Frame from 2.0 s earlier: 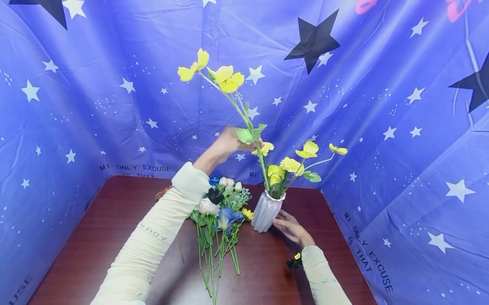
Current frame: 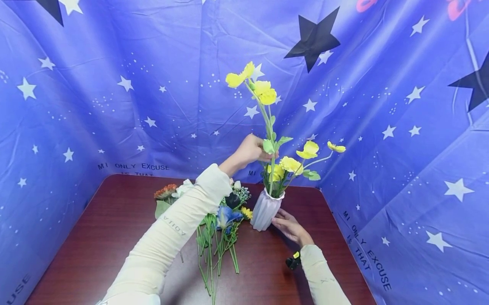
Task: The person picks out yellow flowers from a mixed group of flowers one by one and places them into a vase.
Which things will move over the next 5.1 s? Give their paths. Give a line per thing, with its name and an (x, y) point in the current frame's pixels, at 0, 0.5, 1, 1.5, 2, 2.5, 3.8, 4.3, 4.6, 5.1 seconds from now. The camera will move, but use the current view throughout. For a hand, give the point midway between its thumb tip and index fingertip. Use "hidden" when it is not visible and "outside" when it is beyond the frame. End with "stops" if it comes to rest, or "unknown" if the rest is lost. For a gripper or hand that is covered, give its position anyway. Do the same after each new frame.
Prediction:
yellow poppy stem with several blooms: (268, 128) (267, 138) (276, 144) (283, 149) (287, 152) (291, 155) (291, 157) (307, 164) stops
left hand: (282, 154) (278, 164) (282, 171) (283, 177) (285, 182) (288, 183) (290, 184) (293, 189) stops

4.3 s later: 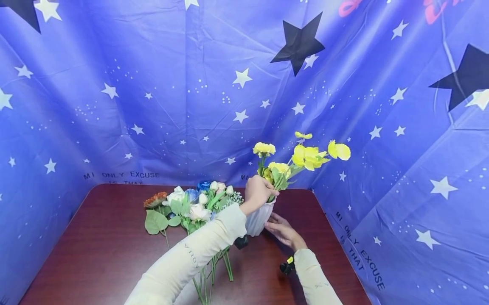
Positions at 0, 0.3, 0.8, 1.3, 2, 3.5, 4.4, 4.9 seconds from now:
left hand: (284, 192) (282, 193) (282, 194) (282, 195) (281, 196) (280, 196) (274, 197) (262, 196)

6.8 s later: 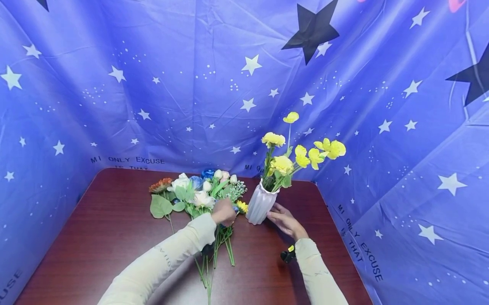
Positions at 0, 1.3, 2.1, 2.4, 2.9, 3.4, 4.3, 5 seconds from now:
left hand: (234, 220) (231, 238) (231, 234) (235, 231) (235, 238) (235, 242) (230, 239) (233, 237)

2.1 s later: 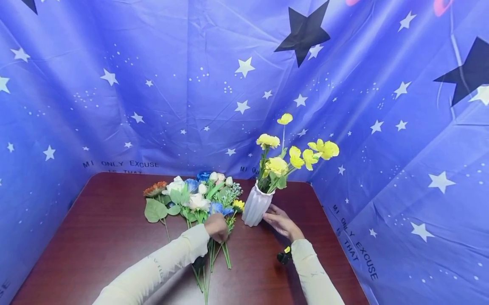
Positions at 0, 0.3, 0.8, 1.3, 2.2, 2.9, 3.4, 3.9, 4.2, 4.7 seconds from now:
yellow sunflower stem: (235, 210) (236, 208) (234, 210) (235, 211) (234, 210) (236, 209) (235, 204) (237, 199) (237, 196) (232, 188)
left hand: (227, 237) (231, 233) (231, 240) (231, 244) (226, 242) (229, 240) (231, 232) (234, 226) (235, 224) (233, 218)

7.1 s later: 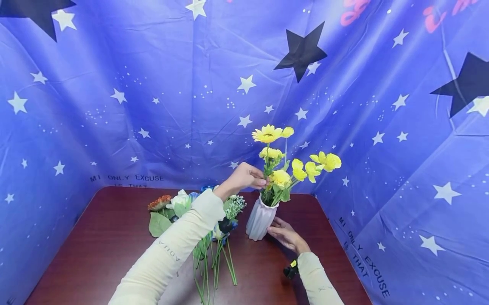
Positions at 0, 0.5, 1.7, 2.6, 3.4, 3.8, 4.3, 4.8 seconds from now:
yellow sunflower stem: (267, 156) (268, 160) (267, 164) (270, 165) (270, 165) (273, 165) (278, 167) (279, 169)
left hand: (273, 181) (273, 186) (269, 190) (271, 194) (274, 192) stops

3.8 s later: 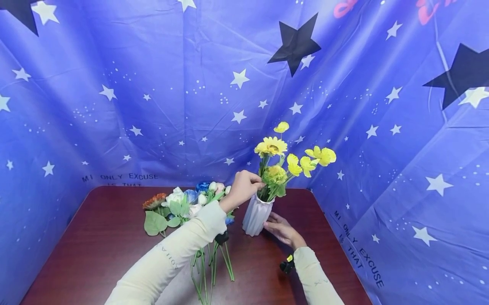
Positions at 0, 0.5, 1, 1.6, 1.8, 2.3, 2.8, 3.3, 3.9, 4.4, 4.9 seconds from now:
yellow sunflower stem: (268, 161) (273, 163) (274, 165) (271, 165) (272, 167) (273, 168) (274, 170) (272, 170) (272, 171) (269, 173) (267, 170)

